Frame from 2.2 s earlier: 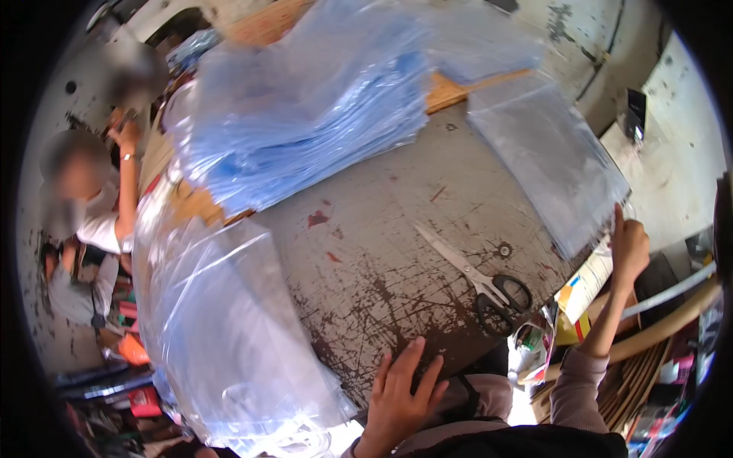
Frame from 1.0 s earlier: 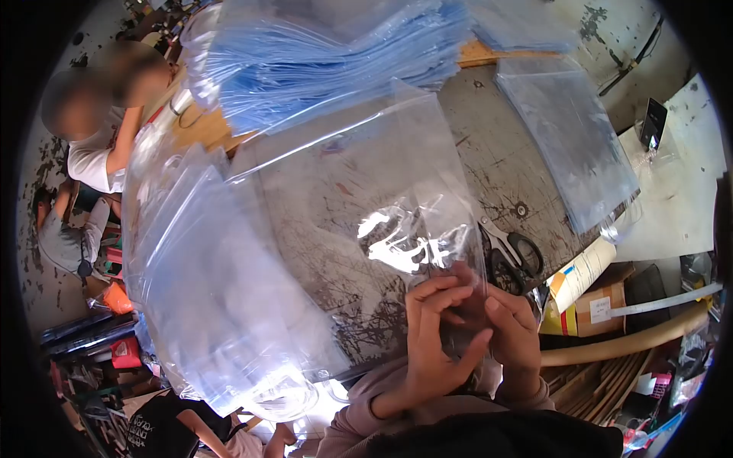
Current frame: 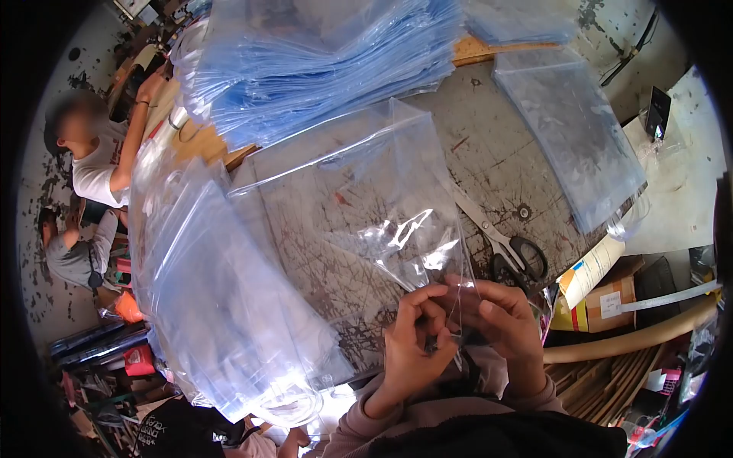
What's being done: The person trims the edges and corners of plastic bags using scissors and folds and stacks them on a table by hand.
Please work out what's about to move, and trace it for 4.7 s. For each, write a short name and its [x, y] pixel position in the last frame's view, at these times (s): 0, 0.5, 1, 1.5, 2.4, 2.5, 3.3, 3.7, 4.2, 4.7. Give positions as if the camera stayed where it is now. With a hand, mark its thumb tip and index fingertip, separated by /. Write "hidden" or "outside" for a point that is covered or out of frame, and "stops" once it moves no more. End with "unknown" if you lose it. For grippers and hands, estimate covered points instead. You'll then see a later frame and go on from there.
clear plastic bag: [357, 240] [360, 243] [420, 234] [428, 235] [428, 227] [428, 228] [427, 239] [434, 242] [433, 241] [525, 192]
left hand: [447, 329]/[437, 287] [469, 342]/[460, 281] [359, 324]/[314, 301] [422, 339]/[417, 313] [430, 352]/[429, 327] [415, 368]/[418, 340] [411, 363]/[375, 326] [408, 368]/[405, 338] [445, 377]/[449, 362] [442, 390]/[450, 368]
right hand: [485, 304]/[455, 279] [477, 291]/[468, 253] [564, 267]/[564, 234] [439, 324]/[435, 288] [440, 304]/[433, 285] [440, 306]/[433, 287] [451, 330]/[452, 312] [489, 413]/[467, 395] [492, 388]/[481, 342] [626, 260]/[659, 222]

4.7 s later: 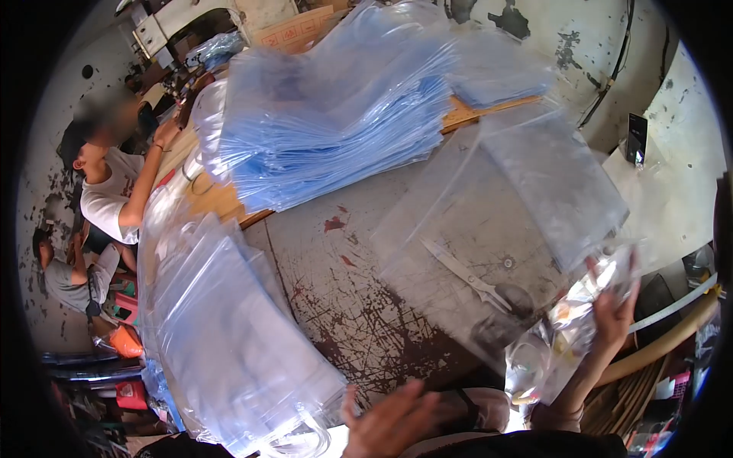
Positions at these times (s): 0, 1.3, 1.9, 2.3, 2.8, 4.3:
clear plastic bag: [504, 246] [551, 182] [546, 189] stops
clear plastic bag: [238, 341] [231, 330] [369, 305] [368, 302] [374, 296] [410, 285]
left hand: [442, 420]/[448, 400] [337, 413]/[299, 392] [478, 404]/[481, 399] [467, 412]/[451, 392] [434, 402]/[440, 386] [414, 391]/[394, 361]
right hand: [603, 288]/[633, 248] [609, 215]/[613, 216] [479, 321]/[468, 303] [452, 351]/[452, 300] [477, 337]/[471, 299] [451, 369]/[465, 296]

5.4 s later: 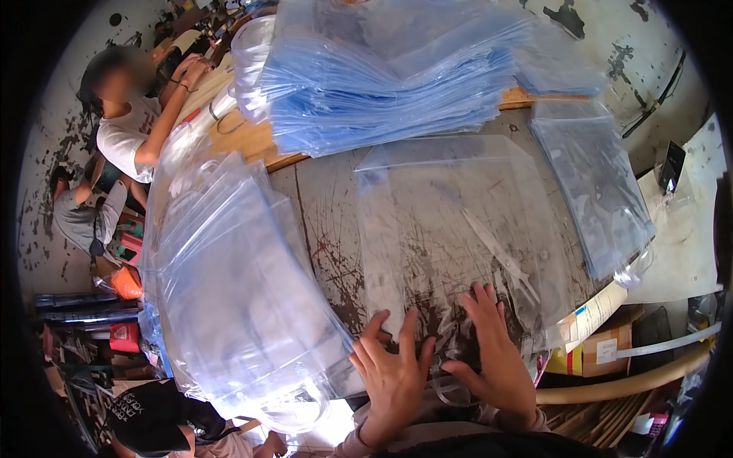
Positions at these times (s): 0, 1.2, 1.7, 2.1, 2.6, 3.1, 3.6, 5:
clear plastic bag: [458, 246] [457, 255] [460, 256] [463, 250] [463, 253] [460, 251] [452, 269] [491, 321]
left hand: [428, 347]/[412, 315] [383, 381]/[385, 348] [385, 382]/[386, 341] [415, 371]/[385, 337] [421, 370]/[420, 351] [408, 376]/[358, 345] [407, 402]/[376, 387] [480, 424]/[490, 371]
right hand: [440, 373]/[462, 299] [430, 376]/[442, 355] [435, 377]/[445, 351] [477, 338]/[473, 328] [504, 317]/[479, 318] [439, 419]/[433, 371] [465, 372]/[457, 352] [583, 352]/[582, 326]

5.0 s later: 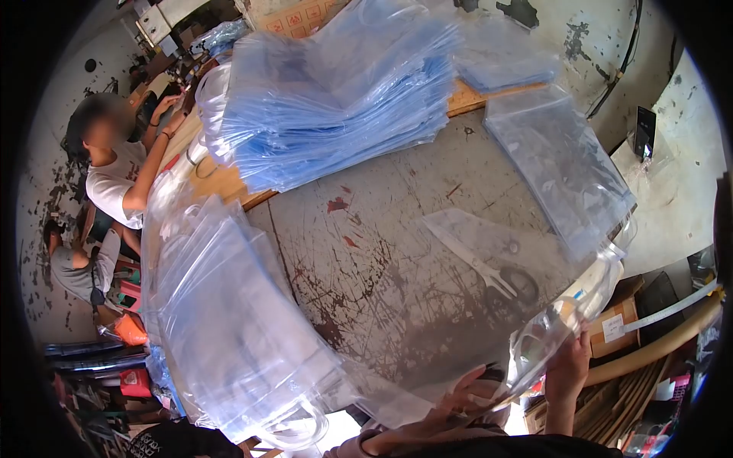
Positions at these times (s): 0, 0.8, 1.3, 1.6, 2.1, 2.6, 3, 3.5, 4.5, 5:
clear plastic bag: [470, 321] [516, 291] [556, 169] stops
clear plastic bag: [238, 326] [238, 326] [238, 326] [238, 326] [238, 326] [238, 326] [233, 324] [235, 305] [383, 279] [383, 278]
left hand: [475, 422]/[478, 369] [488, 409]/[502, 390] [390, 427]/[398, 405] [322, 382]/[305, 354] [333, 372]/[295, 332] [293, 369]/[285, 344] [300, 377]/[281, 355] [315, 419]/[304, 416] [430, 389]/[413, 385] [431, 391]/[412, 387]
right hand: [573, 336]/[569, 310] [626, 282]/[645, 245] [627, 196]/[628, 181] [622, 191]/[622, 179] [626, 204]/[623, 202] [639, 220]/[626, 202] [591, 282]/[572, 262] [542, 305]/[523, 292] [487, 320]/[478, 293] [485, 324]/[482, 288]

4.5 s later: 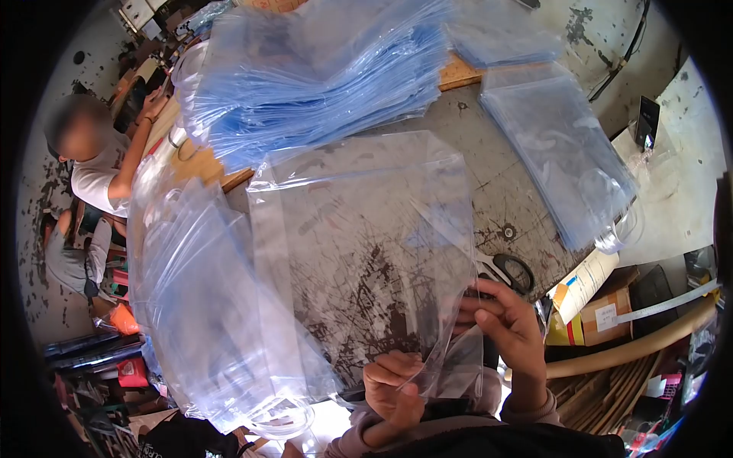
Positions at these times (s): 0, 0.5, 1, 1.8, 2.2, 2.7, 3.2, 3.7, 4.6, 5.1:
clear plastic bag: [366, 263] [367, 262] [368, 256] [368, 269] [349, 274] [350, 271] [340, 273] [345, 275] [405, 262] [413, 261]
left hand: [414, 384]/[397, 379] [415, 388]/[395, 381] [445, 395]/[420, 389] [473, 403]/[433, 334] [385, 324]/[377, 301] [355, 320]/[363, 308] [355, 319]/[364, 304] [367, 320]/[368, 306] [331, 370]/[326, 339] [353, 381]/[361, 343]
right hand: [477, 312]/[468, 281] [475, 315]/[473, 275] [481, 281]/[484, 234] [440, 334]/[450, 320] [407, 373]/[411, 360] [401, 377]/[405, 360] [409, 371]/[410, 362] [429, 364]/[438, 355] [503, 300]/[513, 302] [499, 301]/[509, 302]

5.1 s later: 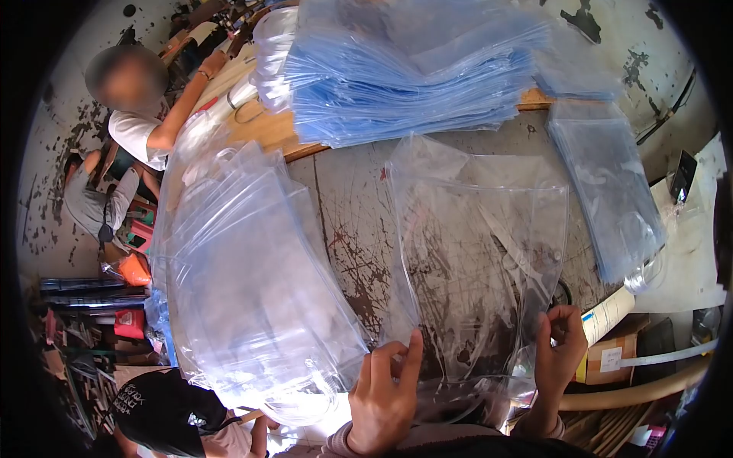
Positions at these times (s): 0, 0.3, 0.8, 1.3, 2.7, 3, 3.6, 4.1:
clear plastic bag: [475, 266] [477, 266] [431, 265] [421, 262] [428, 261] [418, 255] [418, 254] [413, 252]
black-handled scissors: [531, 275] [531, 275] [531, 275] [531, 275] [550, 331] [522, 345] [513, 340] [513, 336]
left hand: [396, 375]/[416, 337] [403, 375]/[419, 340] [466, 361]/[469, 316] [485, 304]/[473, 258] [470, 311]/[510, 287] [465, 316]/[491, 320] [464, 313]/[482, 332] [463, 313]/[482, 331]
right hand: [541, 317]/[549, 320] [541, 316]/[548, 318] [526, 318]/[531, 305] [509, 313]/[519, 308] [522, 394]/[545, 332] [500, 404]/[530, 342] [490, 396]/[524, 336] [487, 392]/[531, 332]

